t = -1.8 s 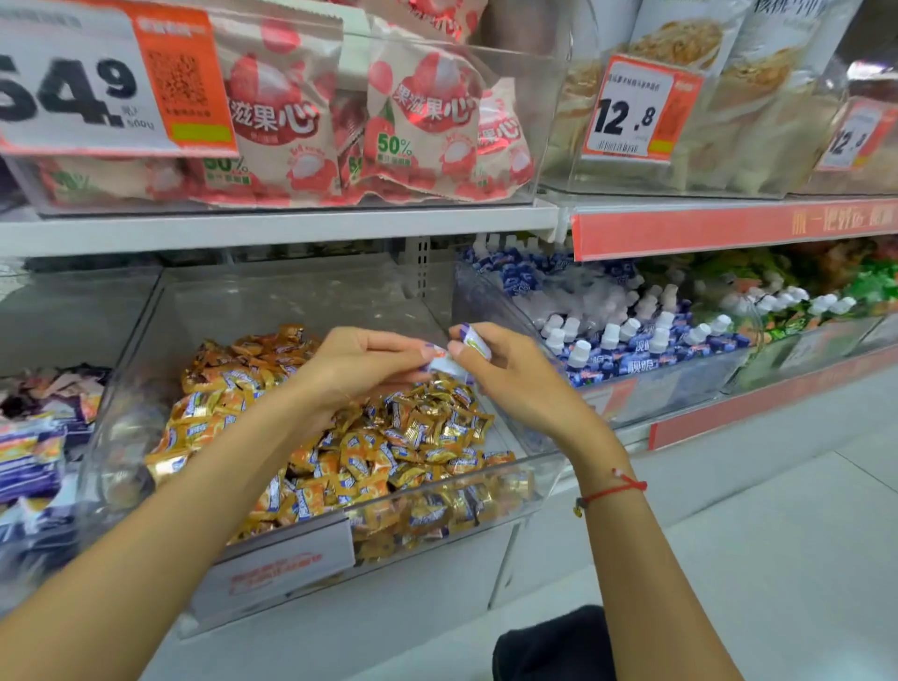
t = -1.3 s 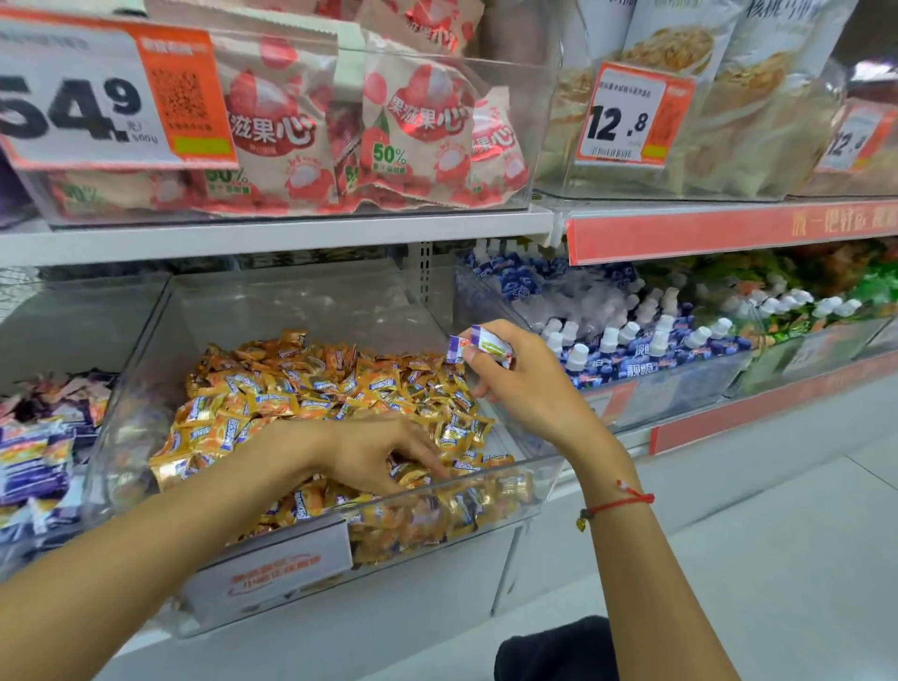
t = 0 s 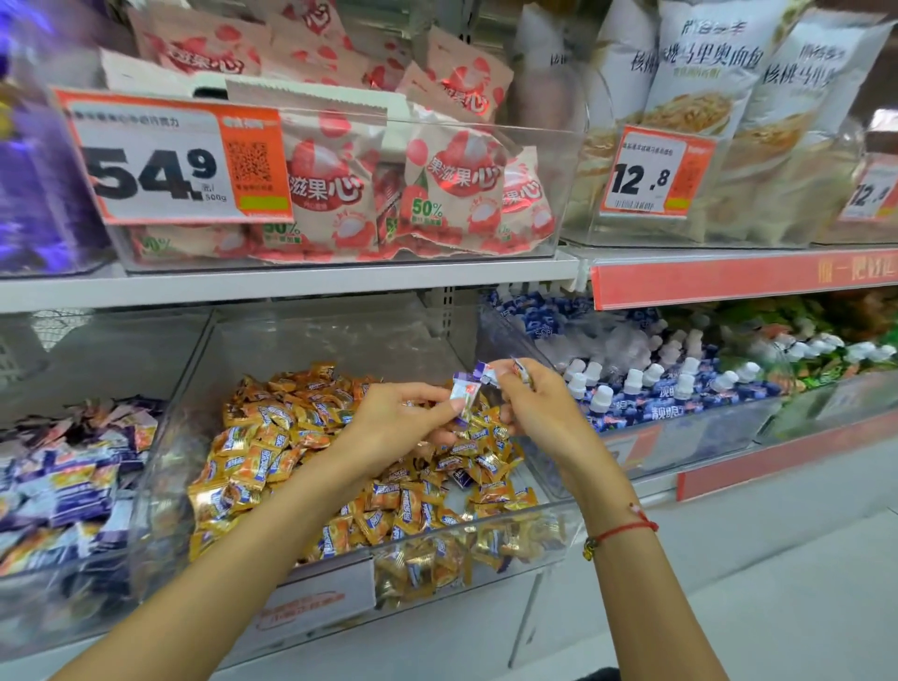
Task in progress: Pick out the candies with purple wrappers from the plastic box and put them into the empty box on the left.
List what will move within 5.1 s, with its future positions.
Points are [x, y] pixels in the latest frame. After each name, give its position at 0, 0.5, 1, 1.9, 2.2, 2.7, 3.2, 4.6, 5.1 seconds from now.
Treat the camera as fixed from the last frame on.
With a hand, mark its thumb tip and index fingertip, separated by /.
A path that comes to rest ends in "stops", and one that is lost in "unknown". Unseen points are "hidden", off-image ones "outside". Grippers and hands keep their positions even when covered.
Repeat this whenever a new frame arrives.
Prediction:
bunch of purple-wrapped candies: [494, 375] [497, 387] [514, 371] [514, 382] [494, 390] [465, 407] [435, 425] hidden hidden
purple-wrapped candy: [463, 393] [482, 406] hidden hidden hidden hidden hidden hidden hidden
purple-wrapped candy: hidden hidden hidden [429, 423] [386, 415] [336, 435] [297, 434] hidden hidden
left hand: [464, 400]/[461, 398] [466, 415]/[476, 392] [447, 432]/[443, 416] [456, 429]/[443, 424] [409, 416]/[378, 441] [355, 427]/[334, 451] [321, 425]/[325, 457] [431, 436]/[464, 420] [463, 450]/[479, 412]
right hand: [499, 359]/[483, 372] [477, 359]/[476, 393] [509, 332]/[493, 370] [507, 340]/[493, 386] [468, 378]/[479, 411] [444, 464]/[470, 455] [392, 438]/[423, 454] [529, 423]/[495, 414] [564, 414]/[526, 402]

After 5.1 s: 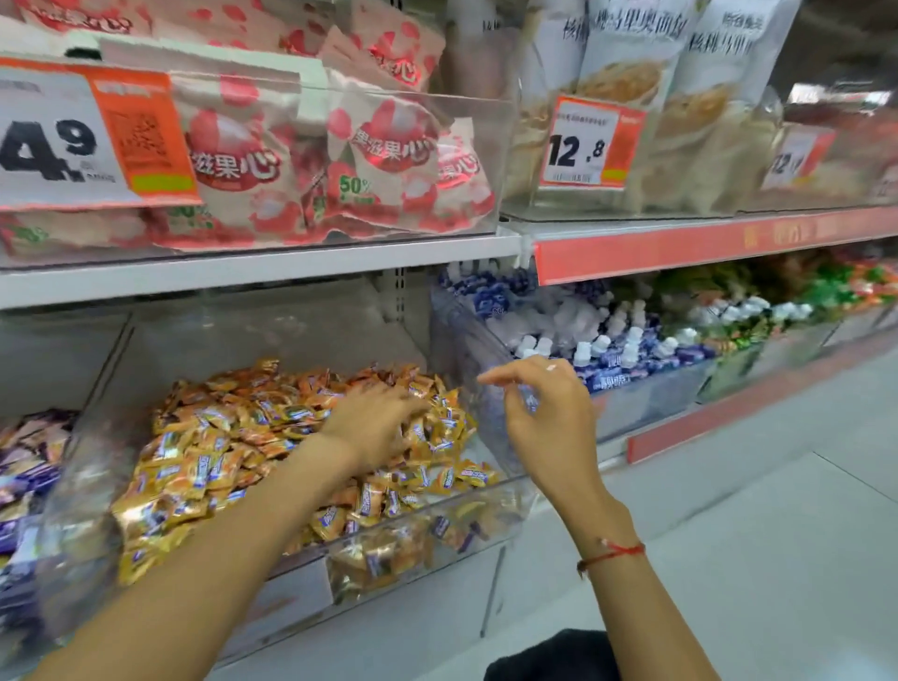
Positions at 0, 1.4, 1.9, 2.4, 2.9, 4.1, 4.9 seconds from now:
bunch of purple-wrapped candies: hidden [476, 476] [463, 476] [514, 370] [543, 367] [440, 419] [407, 398]
purple-wrapped candy: [456, 534] [456, 534] [456, 534] [456, 534] [449, 413] hidden hidden
left hand: [421, 436]/[434, 396] [472, 477]/[472, 467] [464, 489]/[457, 474] [452, 476]/[467, 452] [449, 428]/[448, 424] [321, 468]/[361, 464] [330, 420]/[337, 395]
right hand: [515, 393]/[478, 383] [502, 388]/[469, 387] [497, 397]/[466, 389] [510, 350]/[494, 365] [532, 341]/[524, 365] [397, 422]/[394, 431] [390, 414]/[393, 401]

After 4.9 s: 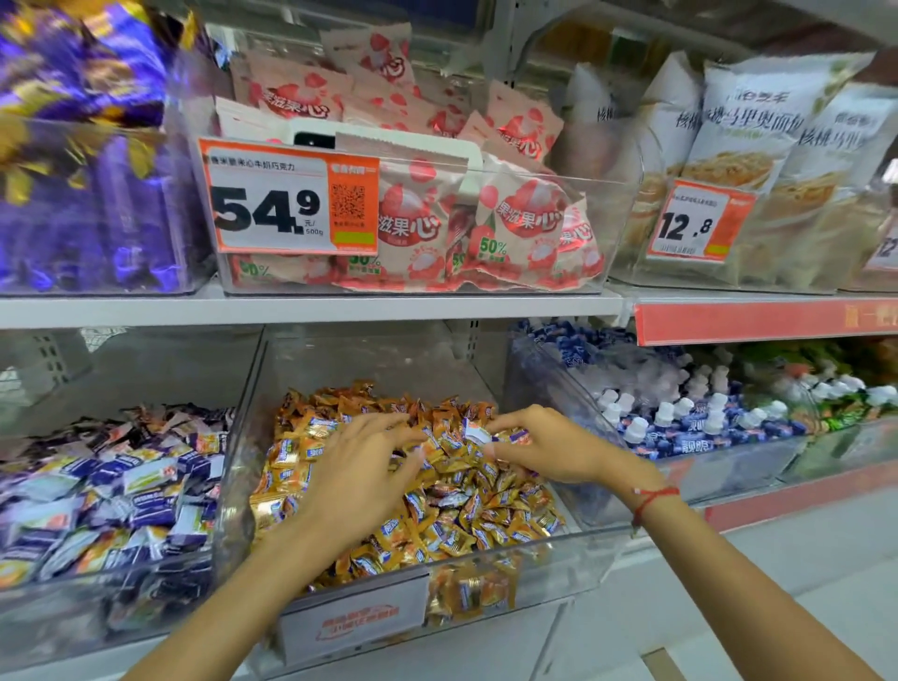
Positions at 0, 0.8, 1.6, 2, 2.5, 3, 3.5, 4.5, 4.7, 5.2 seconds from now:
bunch of purple-wrapped candies: [494, 435] [541, 428] [292, 384] hidden hidden hidden hidden hidden hidden hidden
purple-wrapped candy: hidden hidden hidden hidden hidden hidden [468, 489] [351, 424] [350, 430] [355, 442]
left hand: [430, 447]/[433, 424] [460, 489]/[450, 473] [117, 429]/[127, 404] [29, 493]/[24, 458] [173, 441]/[197, 413] [393, 507]/[400, 452] [387, 495]/[389, 431] [360, 423]/[363, 439] [355, 421]/[363, 427] [362, 427]/[372, 425]
right hand: [479, 449]/[478, 437] [526, 391]/[529, 422] [277, 372]/[291, 419] [72, 462]/[97, 421] [321, 443]/[298, 444] [448, 527]/[437, 518] [482, 493]/[488, 497] [416, 521]/[405, 501] [447, 500]/[441, 467] [457, 465]/[462, 454]

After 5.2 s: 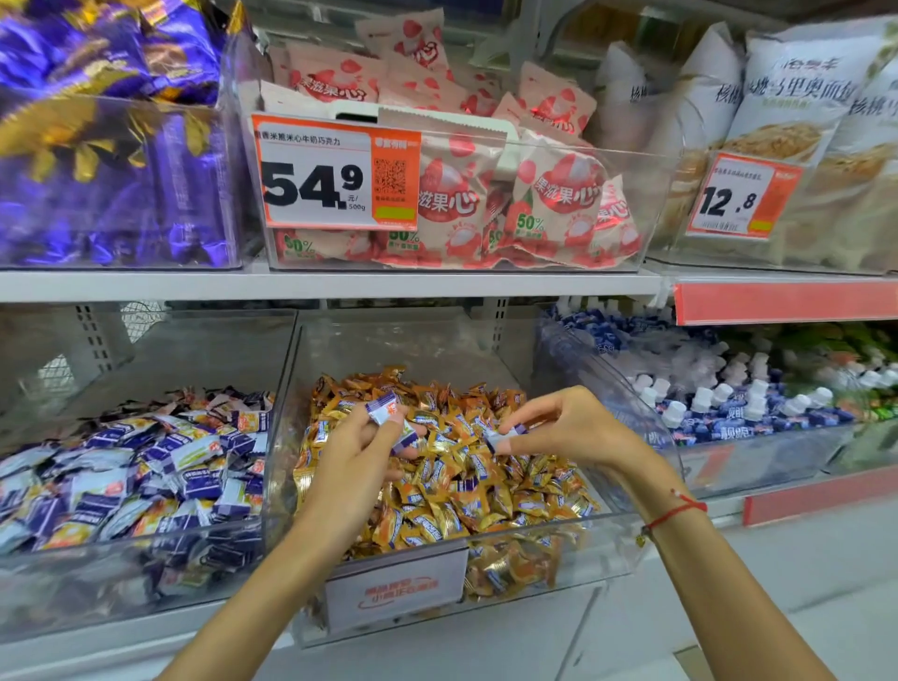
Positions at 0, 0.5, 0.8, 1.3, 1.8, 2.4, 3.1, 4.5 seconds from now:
purple-wrapped candy: [391, 420] [385, 414] [374, 415] [398, 434] [394, 427] [376, 427] [318, 398] hidden
purple-wrapped candy: [502, 435] [413, 415] hidden hidden hidden hidden hidden hidden
purple-wrapped candy: hidden hidden [465, 484] [520, 424] [430, 437] [415, 440] hidden hidden
purple-wrapped candy: hidden hidden hidden hidden [448, 473] [460, 419] hidden hidden
left hand: [398, 404]/[407, 403] [400, 385]/[416, 412] [387, 385]/[390, 421] [427, 412]/[421, 439] [425, 411]/[419, 439] [406, 398]/[368, 459] [339, 386]/[343, 396] [401, 439]/[404, 425]
right hand: [492, 445]/[496, 435] [409, 416]/[410, 405] [453, 493]/[458, 490] [499, 434]/[506, 424] [436, 453]/[436, 422] [461, 441]/[455, 448] [425, 410]/[403, 405] [459, 484]/[459, 439]

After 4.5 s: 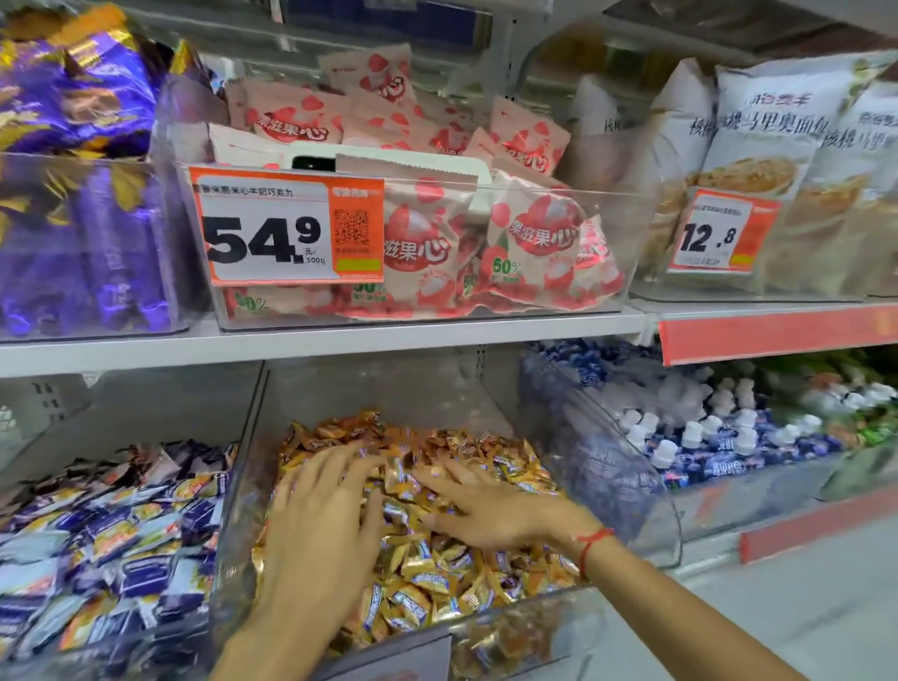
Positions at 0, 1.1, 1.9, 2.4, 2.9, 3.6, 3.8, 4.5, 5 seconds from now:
purple-wrapped candy: hidden hidden hidden [474, 484] [423, 468] [390, 477] [370, 474] [375, 464] [352, 471]
purple-wrapped candy: hidden hidden hidden hidden hidden hidden hidden [416, 438] [359, 452]
left hand: [377, 499]/[382, 479] [382, 493]/[394, 470] [381, 556]/[402, 523] [407, 495]/[415, 471] [450, 491]/[438, 443] [428, 471]/[430, 435] [394, 467]/[402, 447] [387, 446]/[399, 457] [383, 447]/[389, 447]
right hand: [444, 538]/[443, 482] [526, 465]/[485, 462] [504, 468]/[468, 470] [460, 486]/[458, 488] [420, 457]/[411, 447] [400, 437]/[405, 443] [450, 453]/[435, 448] [425, 449]/[423, 436] [418, 453]/[429, 459]

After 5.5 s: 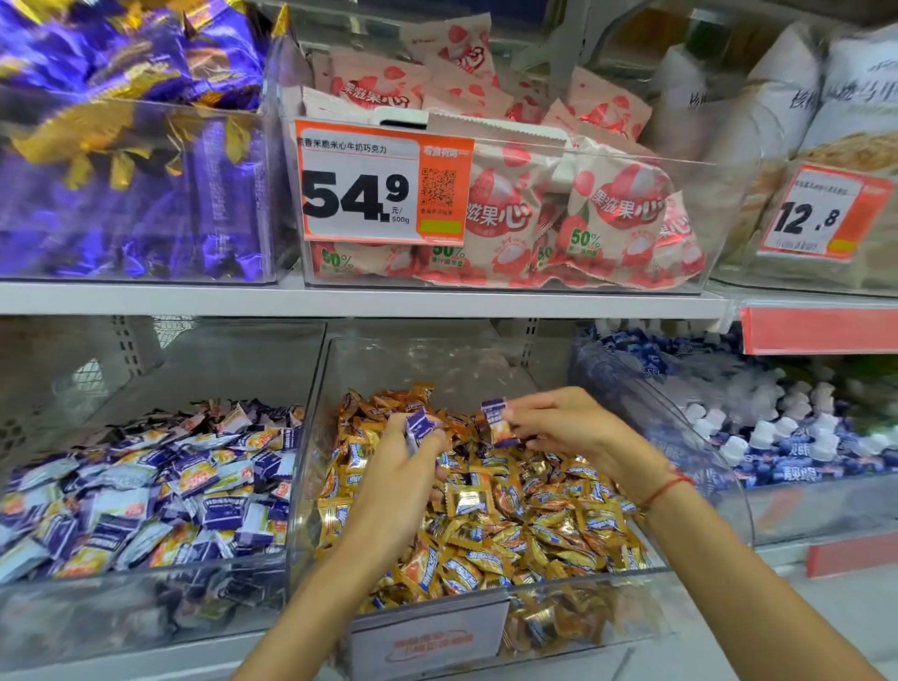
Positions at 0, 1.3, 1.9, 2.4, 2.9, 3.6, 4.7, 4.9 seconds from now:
purple-wrapped candy: [417, 434] [425, 423] [426, 426] [433, 431] [246, 389] hidden hidden hidden
purple-wrapped candy: [498, 421] [436, 409] [437, 413] [445, 418] [264, 365] hidden hidden hidden
purple-wrapped candy: hidden hidden [526, 491] [530, 458] [425, 407] hidden hidden hidden
left hand: [439, 424]/[441, 422] [446, 412]/[451, 410] [447, 416]/[450, 415] [457, 423]/[455, 420] [280, 371]/[269, 352] [247, 481]/[265, 417] [443, 446]/[442, 439] [445, 468]/[447, 453]
right hand: [500, 416]/[495, 410] [534, 445]/[512, 457] [521, 498]/[510, 484] [520, 469]/[506, 456] [407, 415]/[394, 392] [271, 443]/[256, 409] [515, 489]/[503, 470] [528, 515]/[481, 499]

